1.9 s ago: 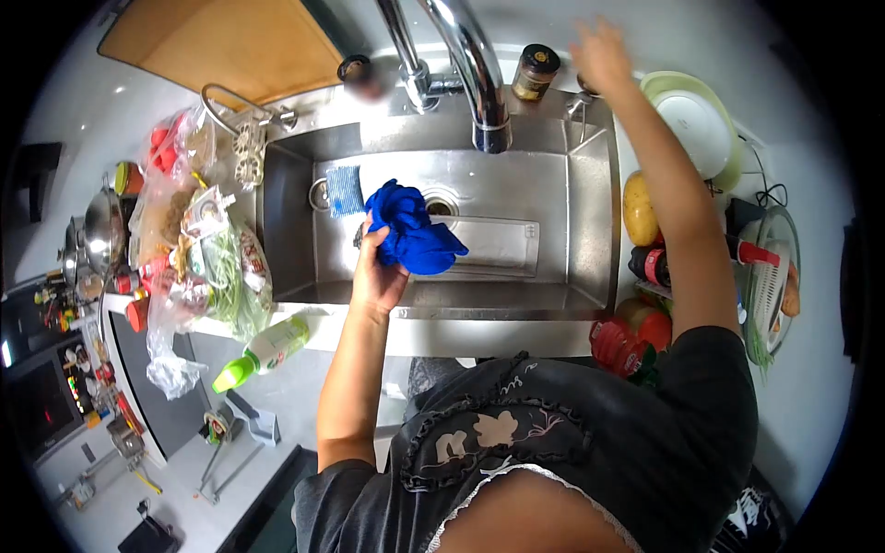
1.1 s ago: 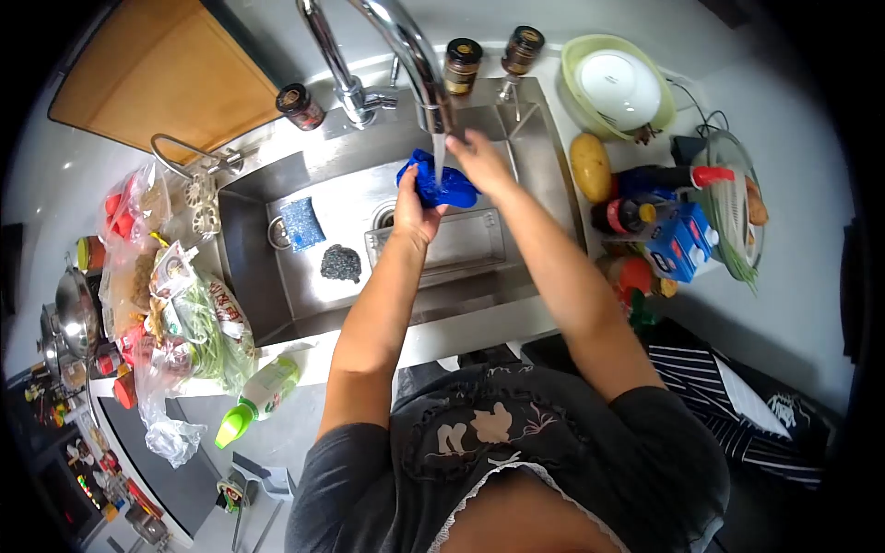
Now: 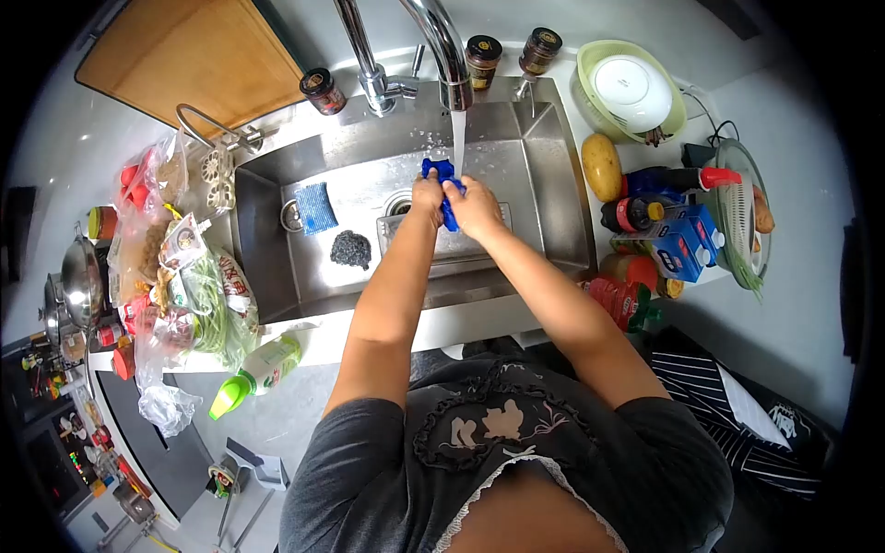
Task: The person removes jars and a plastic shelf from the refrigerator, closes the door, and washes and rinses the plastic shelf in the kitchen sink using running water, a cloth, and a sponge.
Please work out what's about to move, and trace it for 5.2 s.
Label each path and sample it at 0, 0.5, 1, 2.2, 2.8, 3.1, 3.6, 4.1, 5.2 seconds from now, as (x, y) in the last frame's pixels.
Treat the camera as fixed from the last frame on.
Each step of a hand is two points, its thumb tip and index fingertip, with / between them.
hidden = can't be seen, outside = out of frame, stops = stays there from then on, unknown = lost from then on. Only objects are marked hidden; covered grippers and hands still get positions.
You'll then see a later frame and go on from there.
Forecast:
dark blue cloth: (444, 189) (447, 166) (466, 185) (450, 199) (454, 194) (455, 189) (445, 213) (450, 192) (456, 210)
left hand: (435, 169)/(439, 168) (433, 156)/(457, 162) (455, 195)/(448, 176) (440, 167)/(463, 172) (456, 180)/(462, 180) (435, 169)/(452, 189) (446, 177)/(448, 176) (407, 185)/(391, 172) (453, 179)/(467, 182)
right hand: (450, 180)/(459, 183) (428, 171)/(439, 165) (475, 155)/(478, 158) (435, 212)/(445, 197) (454, 173)/(464, 172) (457, 191)/(463, 181) (456, 197)/(457, 185) (465, 171)/(464, 172) (453, 170)/(463, 170)

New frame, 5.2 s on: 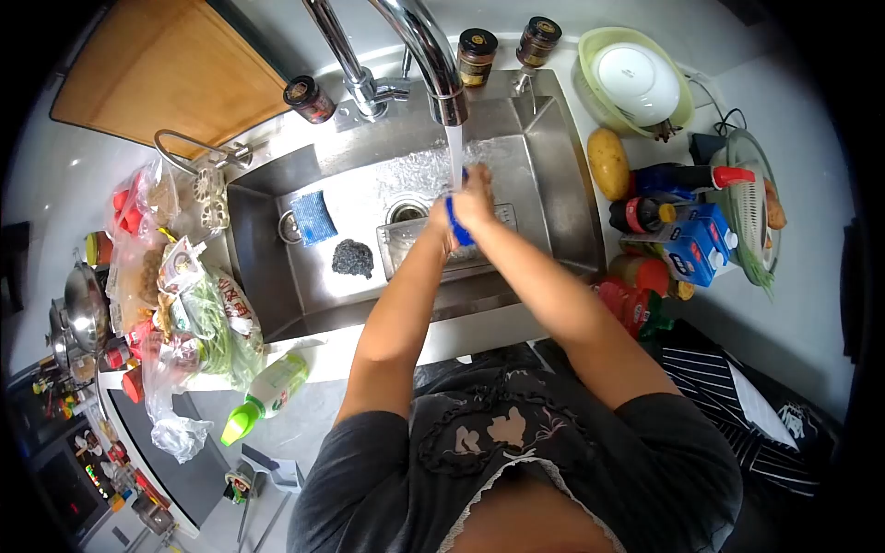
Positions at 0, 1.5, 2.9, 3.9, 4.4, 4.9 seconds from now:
dark blue cloth: (458, 217) (467, 206) (461, 185) (407, 198) (297, 265) (321, 281)
left hand: (452, 185)/(468, 186) (459, 221)/(461, 182) (450, 194)/(449, 169) (400, 220)/(384, 194) (309, 276)/(281, 285) (322, 233)/(296, 237)
right hand: (452, 177)/(462, 175) (474, 160)/(478, 167) (475, 192)/(472, 171) (422, 203)/(411, 153) (368, 279)/(363, 278) (377, 273)/(376, 267)

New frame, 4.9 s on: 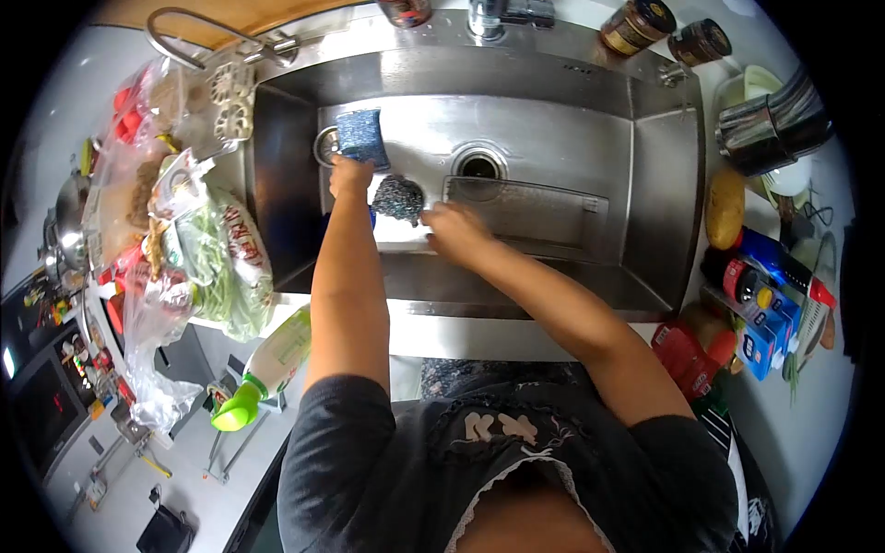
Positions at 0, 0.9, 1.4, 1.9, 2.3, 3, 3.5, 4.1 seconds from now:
blue and silver sponge: (361, 138) (602, 197) (605, 204) (611, 217) (639, 204) (666, 168) (685, 147) (598, 189)
clear plastic fridge shelf: (526, 216) (526, 220) (531, 204) (536, 207) (549, 195) (568, 201) (596, 207) (565, 200)
left hand: (370, 163)/(336, 161) (456, 209)/(420, 181) (433, 196)/(424, 165) (444, 202)/(476, 154) (449, 207)/(464, 165) (516, 170)/(490, 137) (677, 85)/(694, 74) (507, 188)/(496, 159)
right hand: (434, 234)/(434, 226) (596, 194)/(602, 189) (608, 206)/(599, 198) (608, 212)/(604, 205) (633, 202)/(626, 192) (664, 164)/(661, 156) (681, 149)/(665, 132) (598, 197)/(596, 177)

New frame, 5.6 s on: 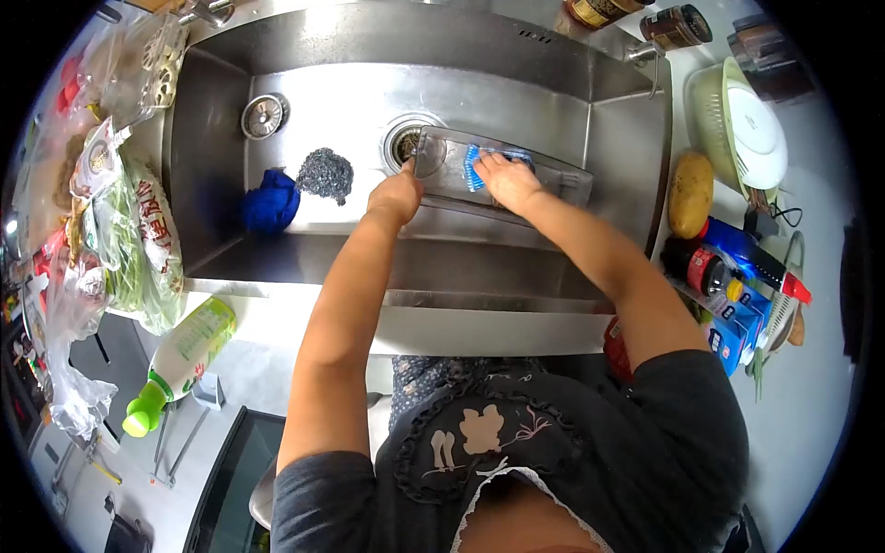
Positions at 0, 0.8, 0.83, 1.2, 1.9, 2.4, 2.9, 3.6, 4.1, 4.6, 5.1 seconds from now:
blue and silver sponge: (489, 167) (452, 167) (451, 167) (448, 176) (437, 183) (471, 169) (448, 169) (435, 194) (466, 171) (547, 200) (545, 213)
left hand: (413, 184)/(408, 166) (409, 205)/(407, 190) (407, 204)/(406, 188) (413, 194)/(412, 167) (415, 185)/(411, 167) (419, 185)/(414, 169) (414, 193)/(413, 177) (422, 180)/(415, 171) (417, 180)/(411, 173) (416, 183)/(409, 186) (423, 185)/(414, 188)
right hand: (486, 177)/(469, 161) (447, 178)/(430, 172) (445, 175)/(430, 168) (443, 181)/(430, 170) (440, 178)/(440, 166) (465, 175)/(457, 155) (441, 178)/(430, 165) (443, 203)/(432, 193) (467, 186)/(453, 171) (537, 202)/(546, 188) (543, 203)/(545, 205)

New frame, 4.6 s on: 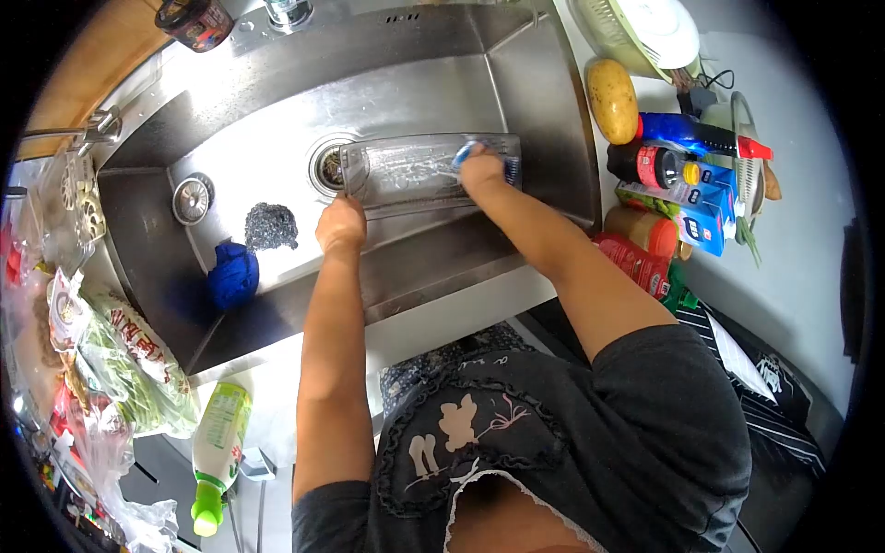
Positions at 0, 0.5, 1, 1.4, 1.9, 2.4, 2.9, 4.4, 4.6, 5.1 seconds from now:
blue and silver sponge: (480, 160) (484, 172) (380, 151) (379, 142) (358, 156) (372, 204) (434, 196) (447, 128) (464, 96) (407, 225)
clear plastic fridge shelf: (430, 171) (433, 174) (444, 158) (437, 141) (437, 144) (433, 151) (433, 175) (448, 164) (447, 163) (446, 153)
left hand: (351, 199)/(347, 205) (358, 199)/(351, 204) (368, 201)/(349, 174) (378, 202)/(348, 178) (380, 207)/(348, 174) (364, 177)/(376, 187) (361, 202)/(360, 192) (408, 158)/(416, 173) (405, 157)/(415, 174) (384, 133)/(418, 170)
right hand: (471, 167)/(475, 150) (478, 164)/(481, 165) (397, 131)/(399, 127) (389, 136)/(392, 125) (362, 171)/(360, 163) (385, 204)/(369, 199) (453, 223)/(432, 194) (431, 140)/(449, 102) (438, 123)/(458, 87) (422, 255)/(387, 222)

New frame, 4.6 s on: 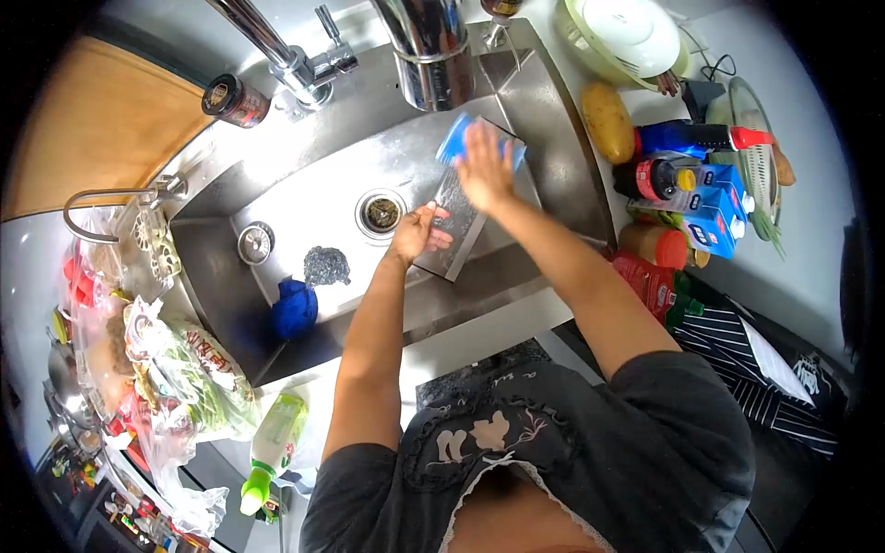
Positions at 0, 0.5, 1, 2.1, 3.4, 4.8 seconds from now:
blue and silver sponge: (473, 144) (437, 261) (507, 149) (431, 150) (439, 134) (539, 139)
clear plastic fridge shelf: (467, 205) (464, 196) (467, 198) (452, 201) (441, 192) (452, 187)
left hand: (430, 203)/(442, 216) (409, 185)/(443, 212) (482, 142)/(480, 147) (476, 260)/(479, 244) (429, 277)/(426, 274) (469, 220)/(468, 216)
right hand: (454, 170)/(466, 136) (452, 286)/(419, 260) (491, 160)/(524, 147) (419, 175)/(415, 135) (429, 165)/(423, 136) (526, 148)/(531, 135)

